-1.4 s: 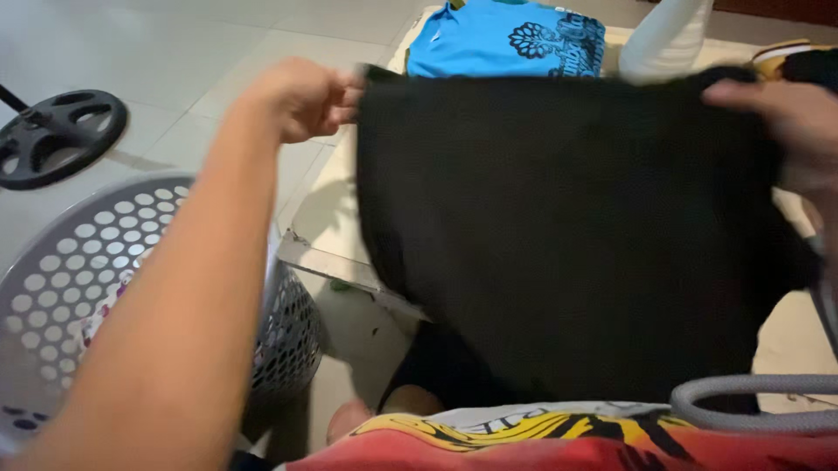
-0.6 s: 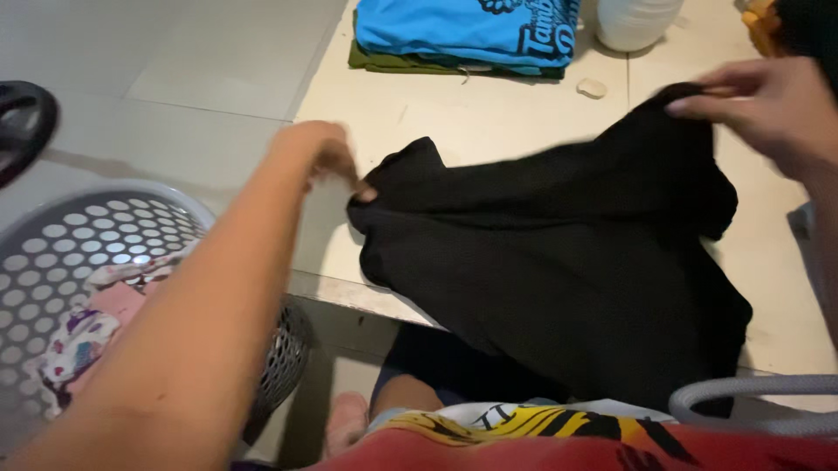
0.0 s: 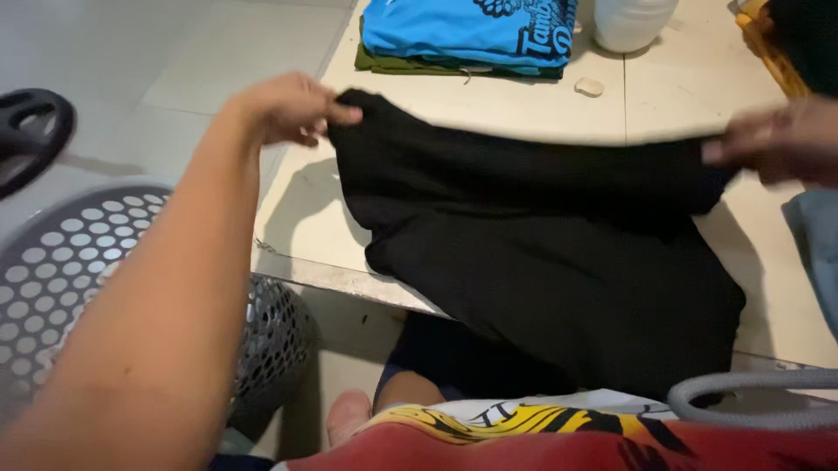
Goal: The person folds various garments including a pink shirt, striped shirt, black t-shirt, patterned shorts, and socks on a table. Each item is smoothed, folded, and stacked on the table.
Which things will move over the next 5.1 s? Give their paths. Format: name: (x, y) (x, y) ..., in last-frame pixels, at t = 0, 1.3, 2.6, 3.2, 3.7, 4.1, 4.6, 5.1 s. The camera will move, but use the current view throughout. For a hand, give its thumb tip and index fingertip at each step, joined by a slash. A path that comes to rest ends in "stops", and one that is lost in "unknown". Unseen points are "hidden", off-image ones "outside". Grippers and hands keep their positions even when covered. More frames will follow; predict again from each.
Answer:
black t-shirt: (543, 235) (512, 179) (501, 191) (491, 235) (502, 250) (486, 263) (482, 205) (488, 155)
left hand: (353, 107)/(338, 111) (347, 154)/(348, 199) (301, 222)/(308, 198) (361, 259)/(335, 297) (337, 178)/(326, 188) (320, 160)/(292, 172) (318, 56)/(319, 63) (348, 160)/(324, 143)
right hand: (700, 145)/(714, 149) (688, 172)/(709, 158) (670, 286)/(661, 225) (668, 275)/(661, 271) (621, 165)/(642, 154) (575, 131)/(573, 138) (693, 54)/(678, 62) (622, 189)/(641, 187)

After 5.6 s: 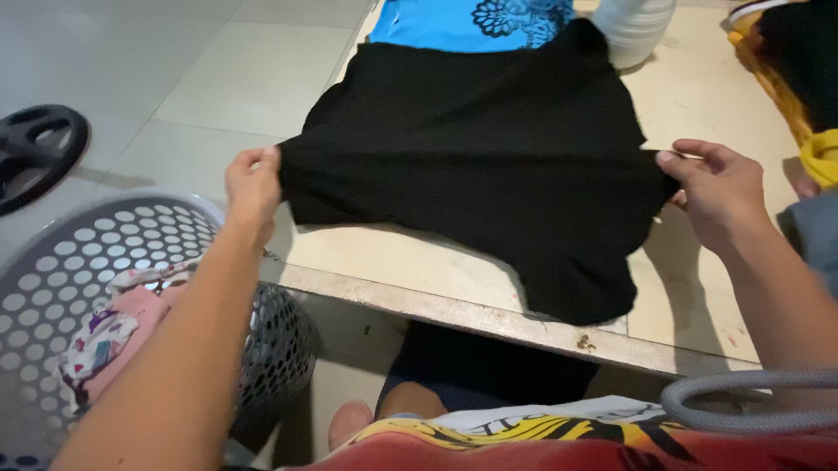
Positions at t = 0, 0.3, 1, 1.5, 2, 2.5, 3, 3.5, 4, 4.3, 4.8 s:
black t-shirt: (478, 157) (473, 170) (468, 173) (458, 161) stops
left hand: (274, 148)/(277, 154) (306, 207)/(298, 219) (297, 232)/(302, 226) (299, 182)/(250, 133) (398, 195)/(397, 153) (311, 159)/(444, 112) (388, 240)/(411, 110) (381, 376)/(454, 114) (416, 252)/(474, 152) (431, 309)/(475, 342) (448, 182)/(481, 143)
right hand: (666, 159)/(673, 151) (615, 231)/(646, 241) (616, 298)/(626, 283) (638, 235)/(656, 223) (563, 211)/(558, 192) (563, 174)/(541, 162) (539, 158)/(517, 141) (515, 179)/(489, 155) (506, 212)/(485, 184) (550, 219)/(527, 217) (614, 150)/(553, 150)

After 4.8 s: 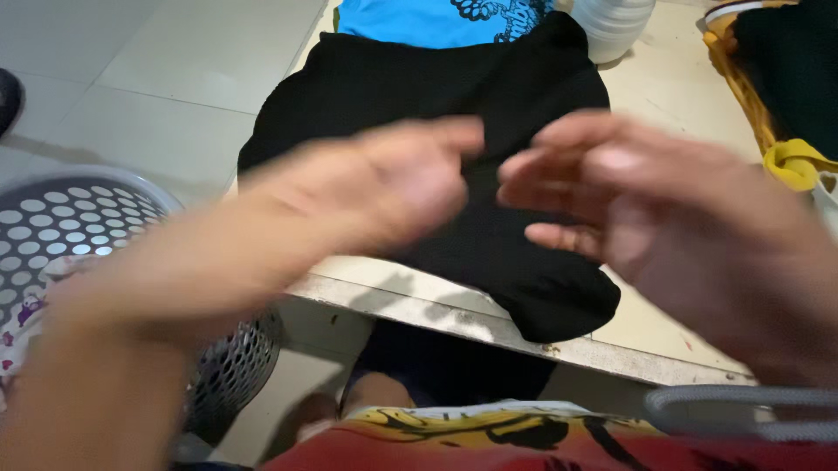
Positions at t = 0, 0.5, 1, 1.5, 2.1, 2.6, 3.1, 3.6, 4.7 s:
black t-shirt: (452, 157) (452, 157) (452, 157) (452, 157) (459, 175) (472, 181) (479, 219) (461, 191) (461, 212)
left hand: (432, 186)/(469, 141) (167, 123)/(327, 50) (378, 76)/(477, 41) (372, 60)/(491, 91) (301, 231)/(272, 233) (282, 220)/(276, 222) (326, 333)/(321, 312) (294, 177)/(287, 171) (278, 195)/(294, 185)
right hand: (611, 160)/(545, 154) (614, 194)/(588, 209) (655, 145)/(608, 172) (744, 105)/(504, 200) (608, 244)/(624, 252) (608, 301)/(626, 309) (699, 314)/(699, 301) (641, 144)/(648, 137) (615, 159)/(603, 130)

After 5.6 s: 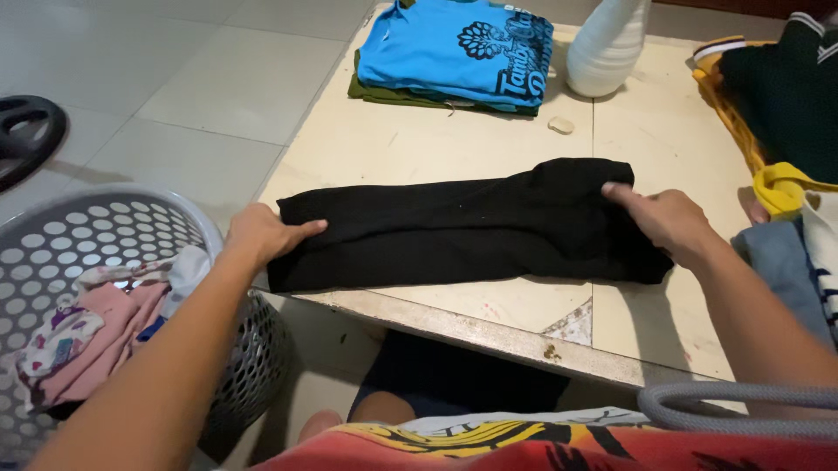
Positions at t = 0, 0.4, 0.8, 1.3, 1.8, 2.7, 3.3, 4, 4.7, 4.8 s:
black t-shirt: (465, 229) (536, 221) (570, 228) (644, 176) (580, 265) (586, 278) (740, 232) outside hidden hidden
left hand: (316, 225)/(276, 225) (465, 141)/(440, 147) (542, 182)/(484, 142) (676, 312)/(714, 265) (541, 221)/(528, 165) (531, 165)/(497, 179) (697, 168)/(707, 174) outside (424, 208)/(419, 188) (344, 230)/(338, 211)
right hand: (612, 197)/(645, 230) (638, 207)/(640, 221) (681, 226)/(674, 215) (717, 161)/(631, 172) (607, 272)/(583, 262) (664, 307)/(627, 266) (830, 271)/(807, 239) outside (451, 206)/(442, 154) (378, 215)/(360, 167)

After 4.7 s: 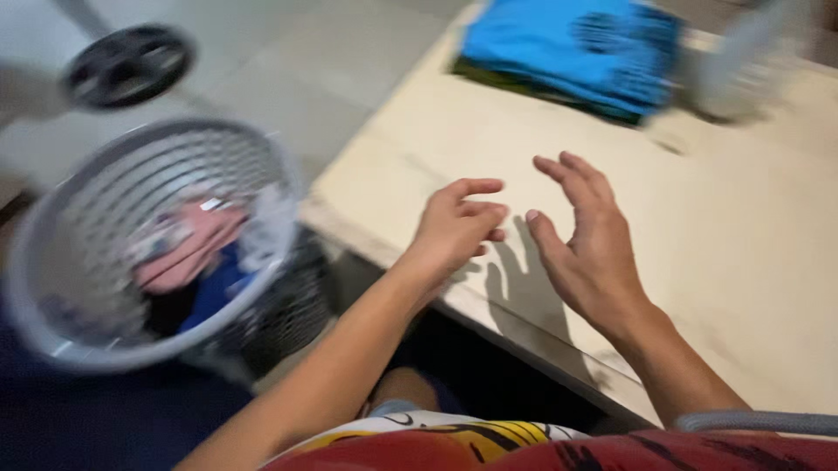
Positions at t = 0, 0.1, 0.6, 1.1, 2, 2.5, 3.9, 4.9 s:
white Hello Kitty sock: hidden hidden hidden hidden hidden (205, 275) (274, 203) (313, 181)
white Hello Kitty sock: hidden hidden hidden hidden hidden hidden (174, 237) (232, 275)
left hand: (502, 212)/(500, 190) (415, 216)/(413, 196) (268, 261)/(269, 274) (258, 307)/(206, 306) (305, 262)/(314, 252) (237, 265)/(238, 255) (235, 188)/(254, 190) (271, 273)/(256, 263)
right hand: (534, 217)/(538, 161) (456, 210)/(450, 158) (263, 244)/(250, 241) (268, 268)/(256, 271) (273, 263)/(267, 269) (271, 266)/(261, 263) (267, 205)/(279, 207) (318, 172)/(319, 173)

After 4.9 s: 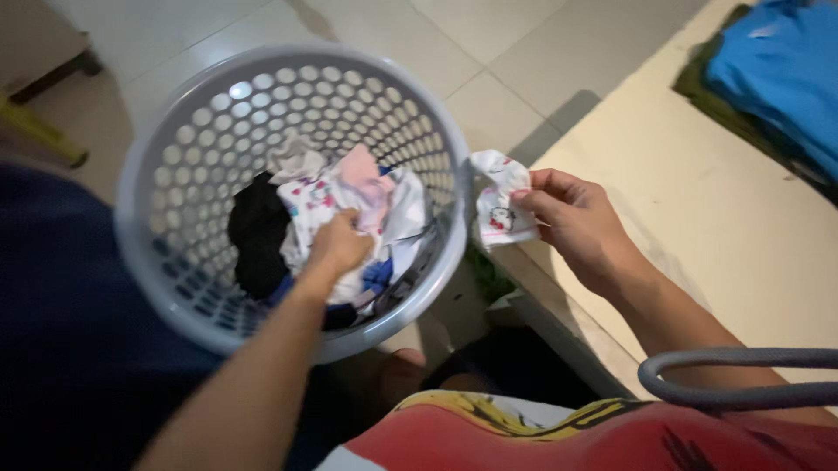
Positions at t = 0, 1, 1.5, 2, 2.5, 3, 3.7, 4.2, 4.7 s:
white Hello Kitty sock: (501, 199) (758, 272) (797, 296) (805, 317) (817, 338) (756, 317) (804, 356) (819, 331) (760, 317)
white Hello Kitty sock: (327, 222) (662, 216) (643, 260) (662, 311) (679, 348) (679, 348) (659, 311) (671, 342) (663, 338)
left hand: (370, 238)/(354, 217) (634, 176)/(648, 122) (603, 205)/(636, 161) (652, 256)/(639, 217) (796, 288)/(724, 295) (726, 285)/(692, 264) (723, 393)/(689, 340) (704, 342)/(693, 306) (659, 313)/(661, 270)
right hand: (518, 194)/(511, 189) (805, 272)/(773, 250) outside/(824, 286) outside outside outside outside/(827, 355) (805, 366)/(785, 338) (801, 382)/(812, 352)

